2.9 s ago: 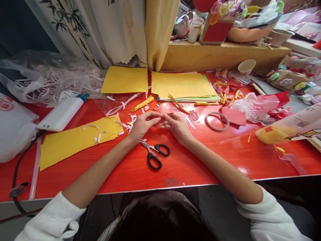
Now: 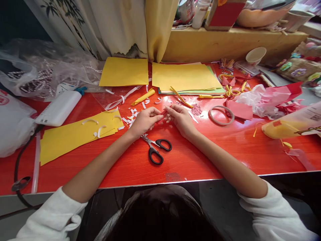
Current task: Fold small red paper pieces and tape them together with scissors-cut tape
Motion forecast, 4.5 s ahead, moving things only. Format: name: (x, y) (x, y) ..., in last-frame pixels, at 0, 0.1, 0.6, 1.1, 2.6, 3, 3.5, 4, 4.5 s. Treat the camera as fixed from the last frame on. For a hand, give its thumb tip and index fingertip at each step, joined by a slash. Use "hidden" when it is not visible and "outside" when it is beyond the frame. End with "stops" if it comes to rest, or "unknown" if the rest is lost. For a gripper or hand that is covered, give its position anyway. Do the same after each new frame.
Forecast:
small red folded paper: (165, 116) (164, 116) (165, 116) (166, 117) (169, 115) (167, 116) (165, 118) (161, 123) (158, 123)
left hand: (167, 116)/(162, 117) (167, 116)/(162, 118) (166, 117)/(163, 122) (170, 120)/(164, 127) (171, 124)/(167, 125) (169, 127)/(164, 127) (162, 105)/(162, 113) (164, 108)/(153, 114) (161, 106)/(154, 113)
right hand: (166, 108)/(168, 113) (166, 108)/(167, 114) (166, 108)/(167, 113) (167, 107)/(167, 115) (170, 103)/(177, 114) (164, 108)/(175, 117) (161, 112)/(167, 122) (161, 121)/(158, 127) (157, 123)/(156, 129)

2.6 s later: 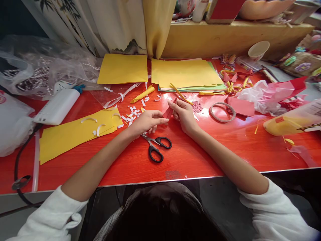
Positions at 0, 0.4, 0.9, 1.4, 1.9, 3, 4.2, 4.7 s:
small red folded paper: (169, 112) (166, 114) (164, 115) (160, 121) (157, 121) (159, 117) stops
left hand: (170, 121)/(166, 122) (169, 125)/(164, 125) (161, 102)/(162, 110) (163, 105)/(152, 111) (160, 103)/(153, 111) (156, 114)/(161, 106) (162, 113)/(163, 110) (162, 115)/(157, 106)
right hand: (169, 101)/(177, 111) (163, 105)/(174, 114) (160, 109)/(167, 120) (160, 118)/(157, 125) (156, 121)/(155, 127) (163, 121)/(152, 120) (162, 112)/(158, 109) (160, 120)/(156, 116)

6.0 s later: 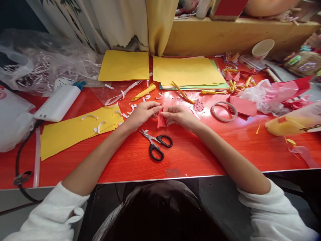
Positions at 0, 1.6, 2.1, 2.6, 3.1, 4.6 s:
left hand: (164, 107)/(162, 112) (163, 107)/(167, 103) (161, 111)/(165, 102) (163, 107)/(161, 110) (164, 109)/(159, 113) (161, 102)/(154, 110)
right hand: (159, 113)/(162, 118) (161, 109)/(158, 117) (160, 111)/(160, 118) (159, 113)/(168, 122) (156, 118)/(165, 124) (158, 119)/(155, 115)

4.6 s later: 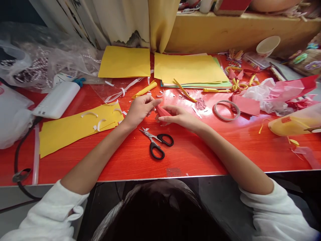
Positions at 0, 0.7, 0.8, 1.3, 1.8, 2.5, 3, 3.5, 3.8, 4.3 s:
left hand: (162, 99)/(155, 108) (164, 105)/(160, 106) (162, 105)/(159, 108) (161, 99)/(164, 100) (160, 100)/(165, 101) (160, 104)/(166, 96) (164, 107)/(165, 99) (163, 113)/(164, 101) (160, 110)/(162, 99) (161, 107)/(166, 104)
right hand: (159, 117)/(156, 113) (161, 110)/(162, 116) (160, 111)/(164, 118) (160, 111)/(155, 111) (164, 110)/(163, 111) (168, 106)/(162, 105) (170, 106)/(164, 99) (170, 107)/(164, 100) (170, 106)/(165, 102) (166, 109)/(163, 108)

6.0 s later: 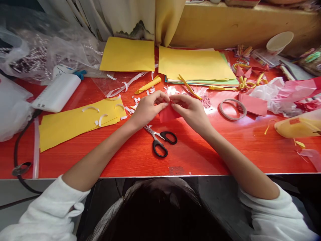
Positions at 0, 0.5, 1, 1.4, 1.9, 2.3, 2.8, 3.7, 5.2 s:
right hand: (174, 105)/(167, 101) (172, 103)/(168, 99) (173, 102)/(170, 100) (171, 105)/(170, 106) (175, 104)/(171, 100) (170, 109)/(168, 107) (168, 109)/(168, 112) (170, 105)/(170, 108) (170, 102)/(171, 103)

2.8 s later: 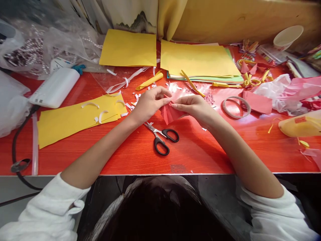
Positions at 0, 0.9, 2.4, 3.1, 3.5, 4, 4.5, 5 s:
small red folded paper: (172, 112) (171, 112) (171, 109) (171, 106) (170, 115) (178, 103) (182, 100) (179, 99)
left hand: (170, 100)/(171, 98) (171, 101)/(173, 97) (171, 104)/(172, 101) (172, 103)/(171, 101) (177, 102)/(170, 106) (175, 104)/(178, 95) (174, 110)/(178, 108) (179, 105)/(173, 105)
right hand: (170, 105)/(170, 109) (173, 102)/(172, 105) (173, 99)/(174, 99) (172, 107)/(176, 113) (166, 115)/(168, 121) (173, 104)/(173, 107) (176, 101)/(180, 106) (176, 105)/(175, 106)

